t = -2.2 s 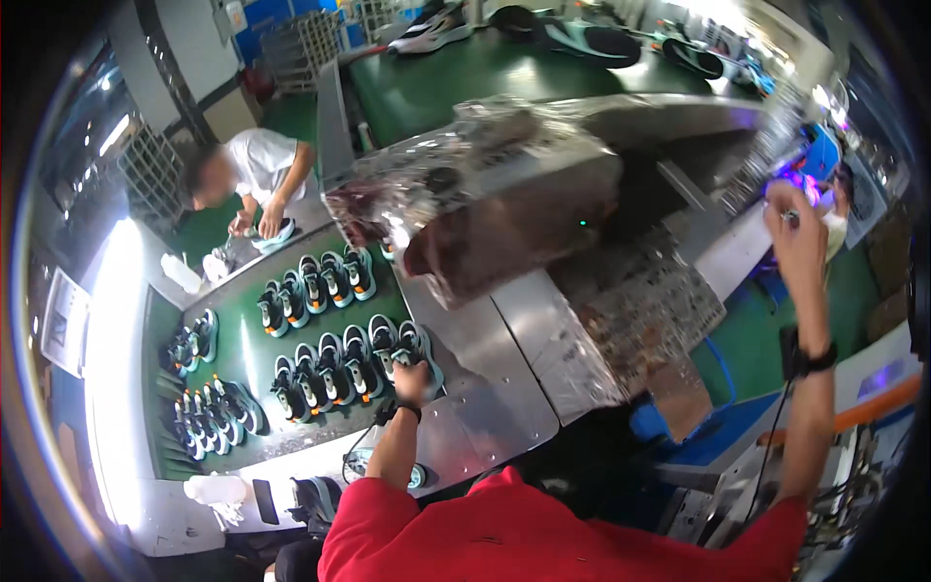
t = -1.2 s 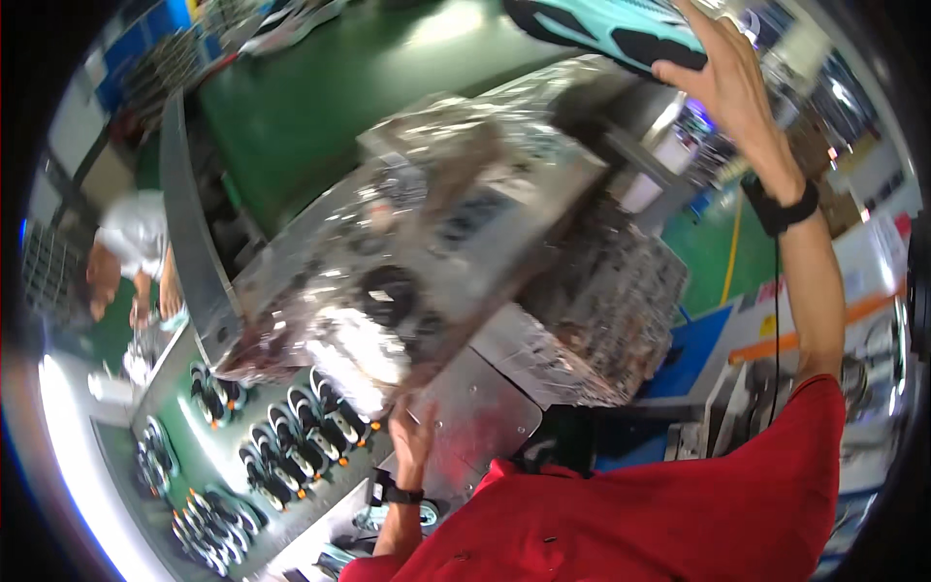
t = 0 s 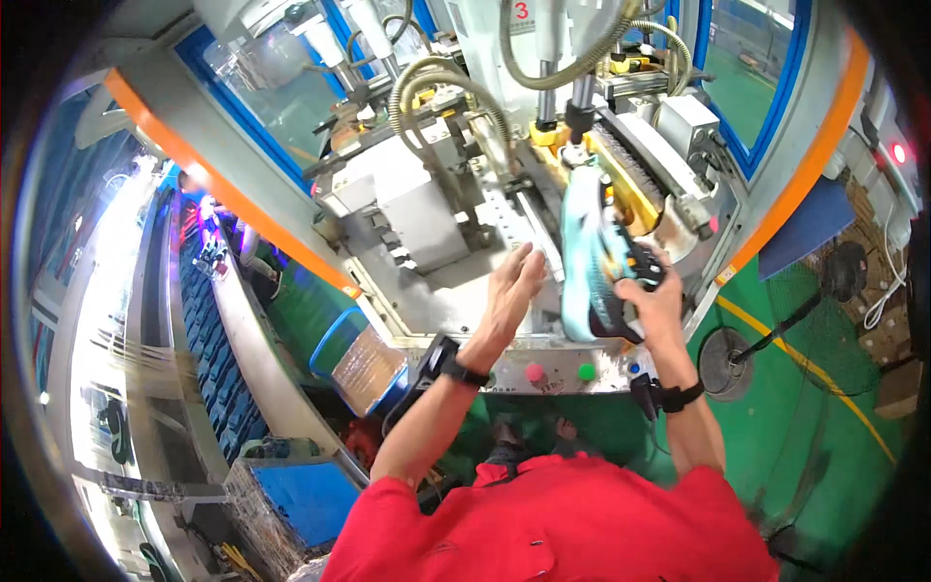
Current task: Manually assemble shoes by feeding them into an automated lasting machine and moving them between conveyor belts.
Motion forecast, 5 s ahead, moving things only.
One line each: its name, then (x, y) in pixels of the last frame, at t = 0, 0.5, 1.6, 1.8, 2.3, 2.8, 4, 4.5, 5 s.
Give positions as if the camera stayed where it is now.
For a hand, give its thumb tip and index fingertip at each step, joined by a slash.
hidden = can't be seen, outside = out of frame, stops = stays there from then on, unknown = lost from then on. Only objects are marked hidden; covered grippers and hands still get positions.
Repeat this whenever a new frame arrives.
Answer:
black and turquoise sneaker: (604, 259) (673, 226) (498, 191) (498, 191) hidden hidden hidden hidden hidden
black and turquoise sneaker: hidden (524, 172) (362, 438) (384, 488) outside outside outside stops
black and turquoise sneaker: hidden hidden hidden hidden hidden hidden hidden (346, 432) (648, 237)
black and turquoise sneaker: hidden hidden hidden hidden hidden hidden hidden (555, 265) (529, 177)
left hand: (536, 255)/(532, 245) (540, 192)/(518, 186) (377, 467)/(383, 461) (401, 503)/(405, 493) outside outside outside (365, 423)/(366, 390) (542, 194)/(520, 198)
right hand: (617, 287)/(633, 251) (689, 238)/(708, 214) (464, 341)/(460, 336) (479, 353)/(472, 350) (197, 439)/(182, 439) unknown

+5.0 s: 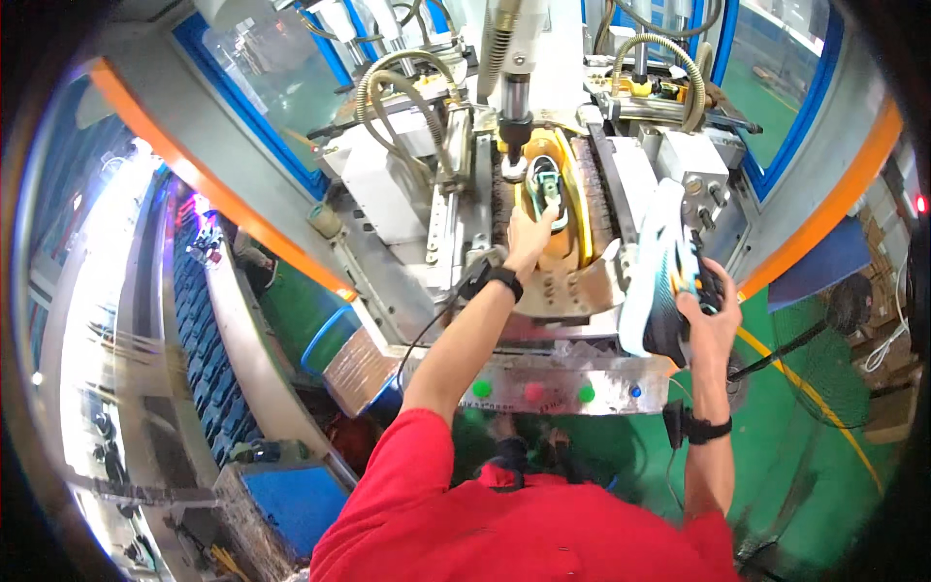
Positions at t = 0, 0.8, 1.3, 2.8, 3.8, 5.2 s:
black and turquoise sneaker: (669, 274) (535, 189) (486, 217) hidden hidden hidden
black and turquoise sneaker: (545, 192) (402, 277) (356, 471) outside hidden hidden
black and turquoise sneaker: hidden hidden hidden outside (245, 534) (591, 176)
left hand: (556, 209)/(532, 210) (411, 353)/(418, 336) (395, 490)/(396, 481) outside (257, 545)/(277, 511) (482, 252)/(493, 251)
right hand: (684, 295)/(703, 264) (529, 171)/(548, 158) (466, 303)/(462, 297) unknown

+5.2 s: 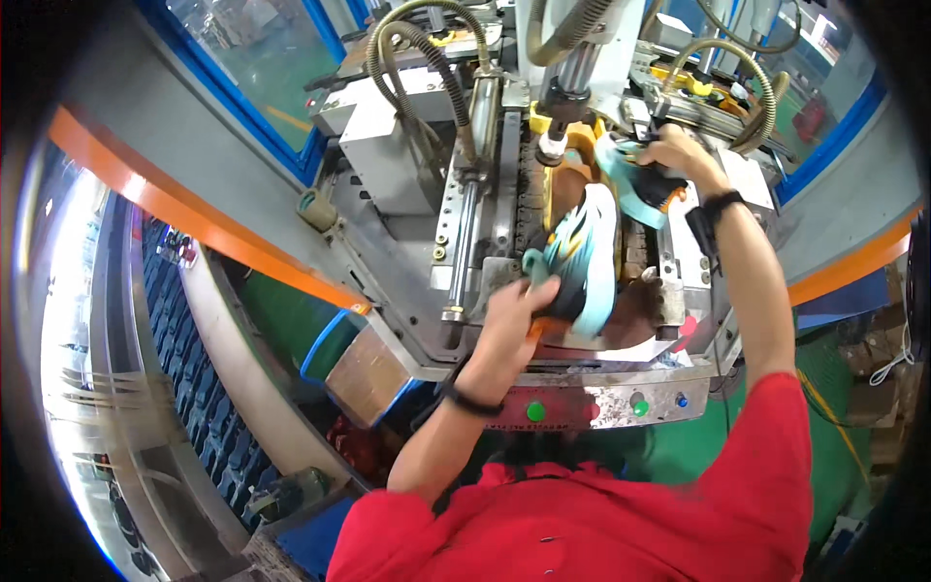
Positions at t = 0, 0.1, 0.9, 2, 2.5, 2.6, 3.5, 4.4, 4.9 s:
black and turquoise sneaker: (640, 178) (604, 181) (571, 207) hidden hidden hidden hidden hidden hidden
black and turquoise sneaker: (577, 265) (545, 300) (461, 578) outside hidden hidden hidden hidden hidden
black and turquoise sneaker: hidden hidden hidden outside hidden hidden (616, 476) (782, 289) (591, 183)
black and turquoise sneaker: hidden hidden hidden hidden hidden hidden hidden (618, 181) (530, 361)
left hand: (551, 278)/(556, 272) (521, 332)/(523, 317) (477, 566)/(478, 561) outside outside outside (609, 489)/(550, 437) (616, 198)/(583, 183) (508, 420)/(499, 388)
right hand: (647, 158)/(661, 145) (612, 160)/(626, 150) (498, 368)/(491, 363) unknown

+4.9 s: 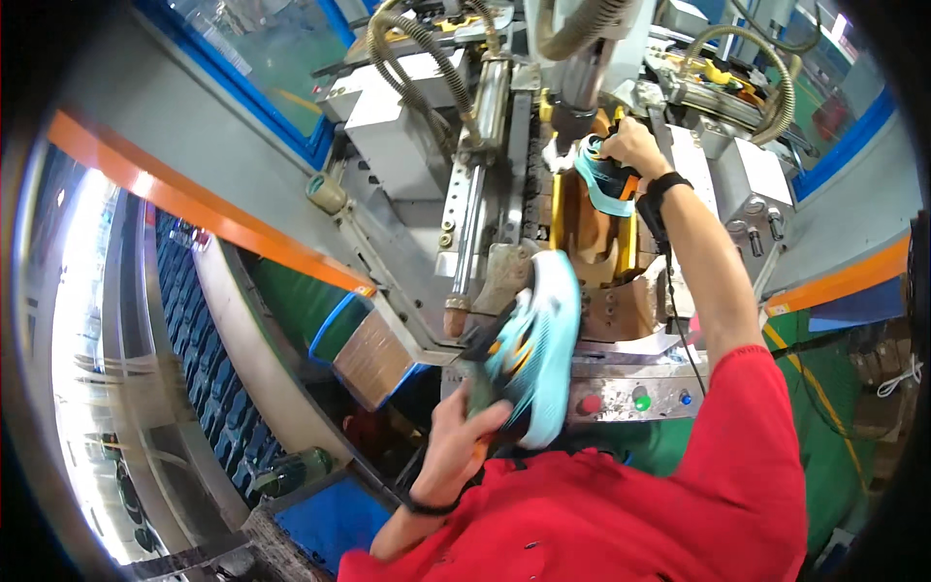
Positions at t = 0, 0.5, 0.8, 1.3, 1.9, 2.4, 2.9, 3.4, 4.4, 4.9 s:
black and turquoise sneaker: (607, 172) (566, 210) (566, 210) (566, 210) hidden hidden hidden hidden hidden hidden
black and turquoise sneaker: (527, 349) (389, 504) (433, 526) outside outside stops
black and turquoise sneaker: outside outside outside outside outside outside outside (489, 478) (725, 187) (584, 180)
black and turquoise sneaker: hidden hidden hidden hidden hidden hidden hidden (752, 405) (616, 224) (382, 468)
left hand: (504, 408)/(498, 374) (413, 532)/(402, 522) (455, 546)/(453, 535) outside outside outside outside (486, 504)/(461, 453) (597, 232)/(593, 231) (405, 505)/(392, 483)
right hand: (602, 147)/(619, 139) (530, 319)/(530, 312) (507, 367)/(503, 360) (328, 418)/(317, 412) outside outside outside (530, 529)/(532, 452) (731, 181)/(739, 167) (580, 161)/(594, 143)

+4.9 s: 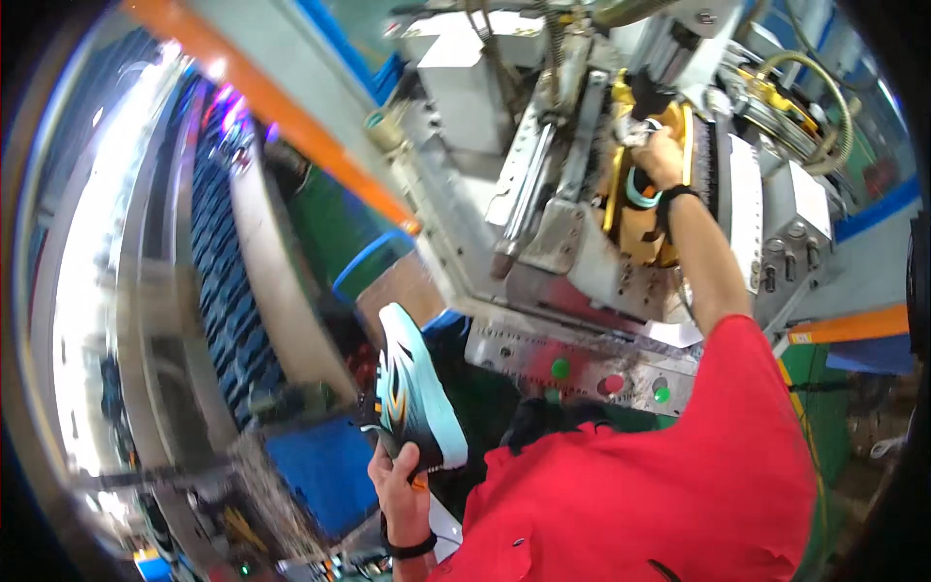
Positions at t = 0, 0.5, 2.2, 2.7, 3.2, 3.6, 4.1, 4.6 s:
black and turquoise sneaker: (415, 396) (429, 522) hidden hidden hidden hidden hidden hidden
black and turquoise sneaker: hidden hidden hidden (374, 508) (752, 354) (810, 311) (709, 169) (640, 161)
black and turquoise sneaker: hidden hidden hidden hidden (790, 221) (691, 161) (657, 221) (379, 406)
left hand: (415, 449)/(406, 424) (454, 511)/(454, 500) outside/(334, 558) (364, 509)/(376, 475) (700, 342)/(678, 296) (708, 188)/(672, 169) (622, 261)/(621, 250) (402, 455)/(388, 441)
right hand: (644, 148)/(659, 135) (541, 334)/(535, 327) unknown

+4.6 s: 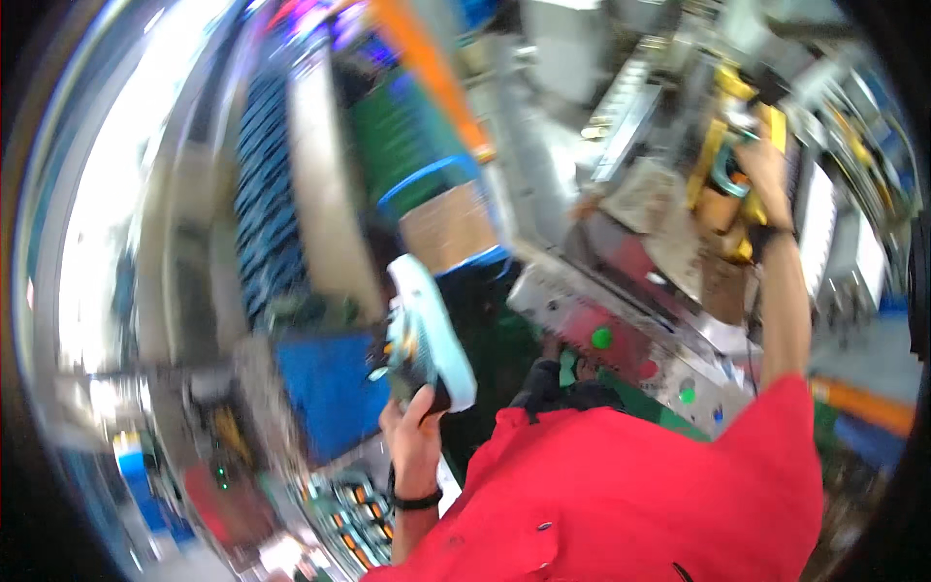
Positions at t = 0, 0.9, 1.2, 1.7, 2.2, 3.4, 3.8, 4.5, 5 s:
black and turquoise sneaker: (736, 157) (733, 89) (733, 89) (733, 89) (733, 89) hidden hidden hidden hidden
black and turquoise sneaker: (422, 338) (371, 517) (331, 531) hidden hidden hidden (327, 517) stops
black and turquoise sneaker: hidden hidden hidden hidden hidden hidden hidden (178, 496) (164, 527)
left hand: (423, 393)/(411, 374) (393, 516)/(396, 511) (342, 518)/(349, 516) (378, 462)/(384, 456) (582, 291)/(555, 308) (586, 304)/(568, 299) (563, 395)/(551, 377) (346, 436)/(312, 430) (321, 457)/(294, 438)
right hand: (743, 142)/(749, 126) (612, 261)/(616, 249) (568, 310)/(572, 299) (601, 424)/(602, 421) (643, 463)/(641, 461) (656, 454)/(651, 457) (601, 358)/(596, 352) (162, 490)/(171, 503) (158, 506)/(151, 521)

